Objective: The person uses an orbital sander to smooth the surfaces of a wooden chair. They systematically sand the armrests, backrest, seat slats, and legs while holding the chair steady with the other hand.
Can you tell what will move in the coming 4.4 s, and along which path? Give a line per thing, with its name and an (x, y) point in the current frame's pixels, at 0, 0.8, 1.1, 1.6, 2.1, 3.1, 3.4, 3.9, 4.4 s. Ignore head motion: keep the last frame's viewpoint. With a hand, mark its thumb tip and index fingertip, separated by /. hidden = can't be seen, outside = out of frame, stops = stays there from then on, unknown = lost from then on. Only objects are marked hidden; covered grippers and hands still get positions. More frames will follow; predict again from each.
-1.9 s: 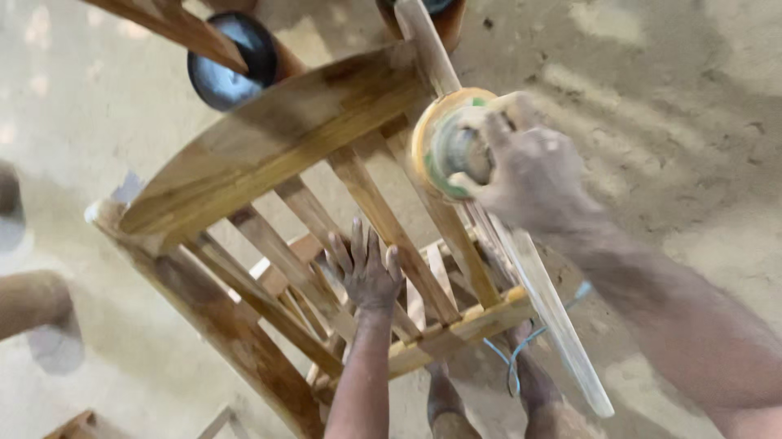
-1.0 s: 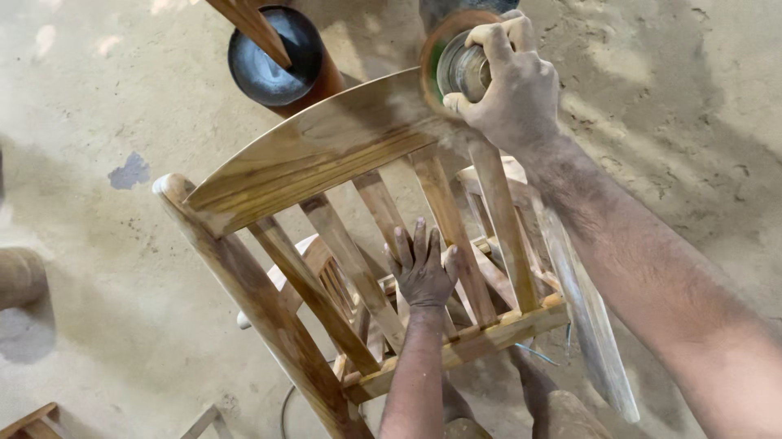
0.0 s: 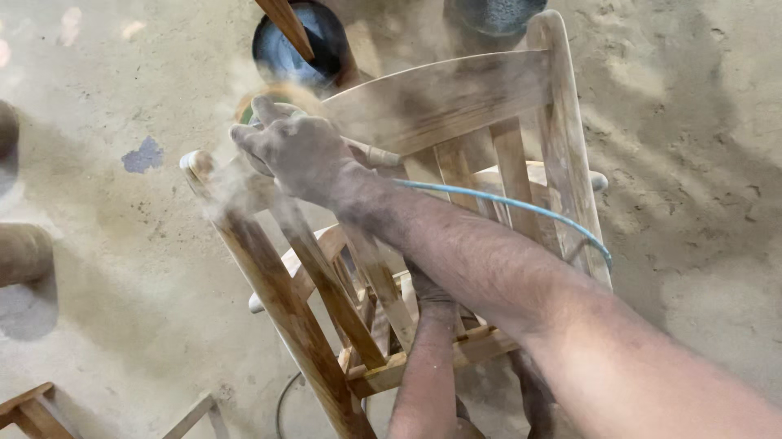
orbital sander with orange pad: (275, 126) (507, 61) (517, 63) (559, 63) (359, 99) (221, 160) (245, 189) (250, 192) (395, 143)
left hand: (473, 243)/(453, 224) (473, 242)/(454, 229) (473, 243)/(454, 231) (475, 243)/(455, 230) (476, 238)/(453, 213) (316, 315)/(272, 303) (311, 314)/(271, 304) (319, 310)/(284, 303) (318, 314)/(282, 304)
right hand: (255, 146)/(243, 127) (508, 94)/(517, 39) (501, 88)/(505, 31) (556, 98)/(568, 40) (372, 125)/(363, 78) (243, 176)/(233, 158) (258, 205)/(230, 189) (266, 224)/(235, 192) (387, 164)/(398, 119)

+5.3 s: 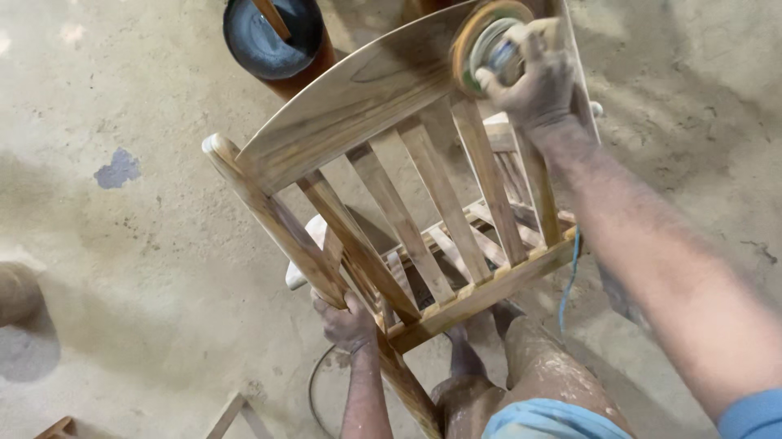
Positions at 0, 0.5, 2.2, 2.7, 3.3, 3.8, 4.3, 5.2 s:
orbital sander with orange pad: (494, 51) (365, 71) (402, 75) (217, 199) (381, 327) (451, 425) (404, 390) (426, 426)
left hand: (348, 294)/(315, 289) (347, 294)/(314, 288) (341, 277)/(312, 279) (332, 283)/(317, 271) (334, 340)/(353, 309) (378, 379)/(396, 360) (355, 394)/(350, 369) outside/(413, 425)
right hand: (478, 69)/(506, 37) (361, 74)/(371, 57) (396, 73)/(410, 36) (238, 207)/(211, 183) (393, 342)/(388, 312) outside/(451, 410) (405, 415)/(408, 388) outside/(410, 434)

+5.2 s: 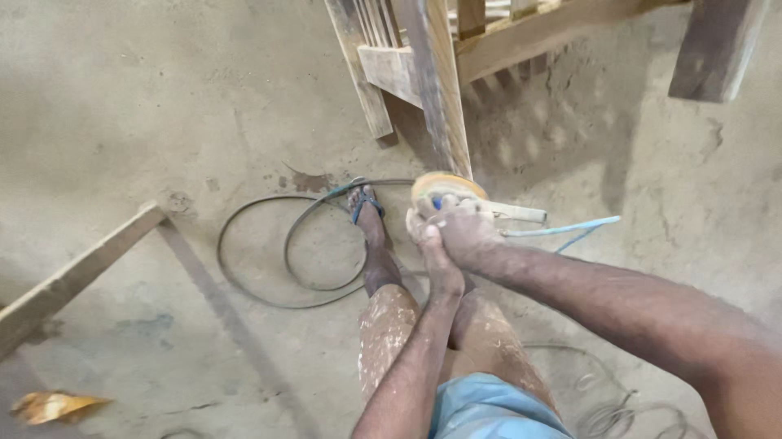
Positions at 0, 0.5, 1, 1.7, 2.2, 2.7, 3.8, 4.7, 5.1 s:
orbital sander with orange pad: (447, 201) (453, 163) (494, 120) (439, 123) (433, 75) (486, 33) outside outside outside
left hand: (431, 223)/(424, 206) (415, 184)/(424, 164) (549, 105)/(518, 71) (408, 154)/(396, 125) (414, 108)/(390, 91) (565, 14)/outside outside outside outside
right hand: (425, 234)/(421, 214) (425, 200)/(424, 181) (506, 115)/(513, 96) (439, 146)/(411, 135) (438, 106)/(404, 95) (480, 34)/(481, 20) outside outside outside

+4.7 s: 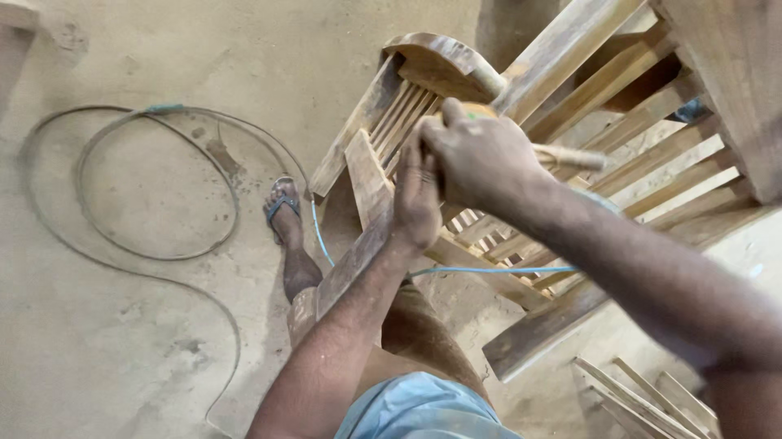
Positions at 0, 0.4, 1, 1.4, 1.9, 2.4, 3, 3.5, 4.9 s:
orbital sander with orange pad: (470, 140) (490, 135) (537, 122) (557, 63) (561, 32) (610, 24) outside outside (341, 283)
left hand: (425, 154)/(431, 121) (438, 118)/(456, 101) (570, 155)/(589, 113) (517, 45)/(524, 24) (547, 53)/outside (635, 74)/(662, 28) outside (426, 218)/(399, 180) (288, 357)/(283, 357)
right hand: (439, 163)/(437, 132) (463, 148)/(462, 115) (549, 118)/(561, 118) (552, 73)/(548, 30) (532, 65)/(544, 25) (611, 42)/(640, 19) outside outside (328, 317)/(317, 284)

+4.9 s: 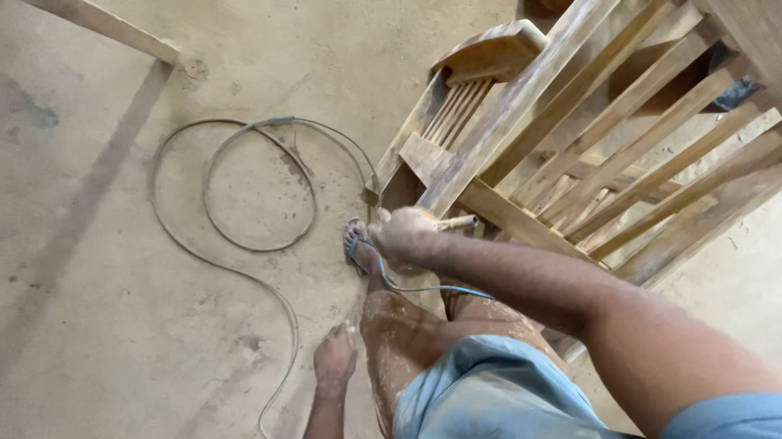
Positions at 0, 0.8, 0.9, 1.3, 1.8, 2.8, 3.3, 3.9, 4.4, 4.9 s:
orbital sander with orange pad: (409, 229) (403, 279) (407, 275) (572, 20) outside (456, 203) (433, 212) (438, 212) (402, 253) (440, 207)
left hand: (353, 327)/(347, 329) (313, 270)/(312, 259) (330, 249)/(330, 240) (457, 171)/(444, 154) (480, 157)/(463, 129) (415, 161)/(428, 178) (400, 158)/(406, 172) (401, 158)/(408, 177) (405, 159)/(389, 155) (409, 153)/(409, 171)
right hand: (398, 258)/(387, 232) (401, 276)/(415, 262) (403, 269)/(421, 256) (553, 30)/outside (583, 16)/outside (451, 219)/(466, 198) (431, 223)/(439, 206) (437, 224)/(443, 205) (399, 257)/(405, 242) (435, 222)/(447, 200)

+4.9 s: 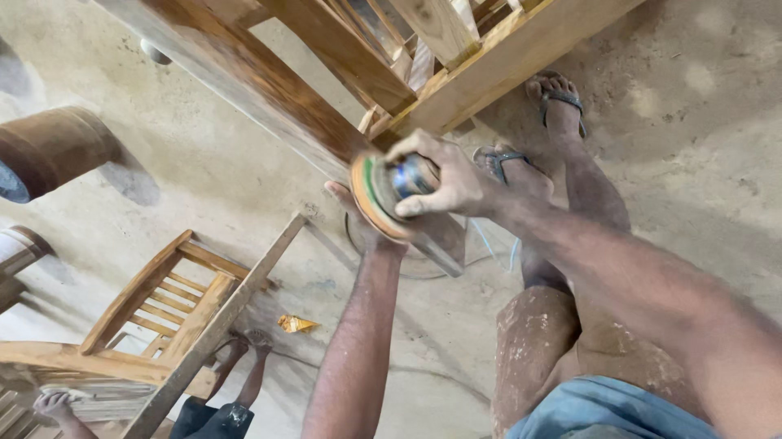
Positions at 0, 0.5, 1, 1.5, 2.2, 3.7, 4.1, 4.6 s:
orbital sander with orange pad: (396, 188) (470, 214) (462, 222) (357, 141) outside outside (357, 150) (398, 188)
left hand: (324, 191)/(374, 155) (339, 183)/(353, 162) (342, 181)/(365, 160) (344, 184)/(375, 158) (361, 188)/(391, 173) (356, 193)/(382, 166) (412, 183)/(392, 165) (379, 180)/(408, 154)
right hand: (405, 212)/(399, 163) (454, 223)/(461, 184) (456, 238)/(466, 195) (363, 159)/(358, 105) outside outside (365, 166)/(359, 116) (399, 210)/(404, 156)

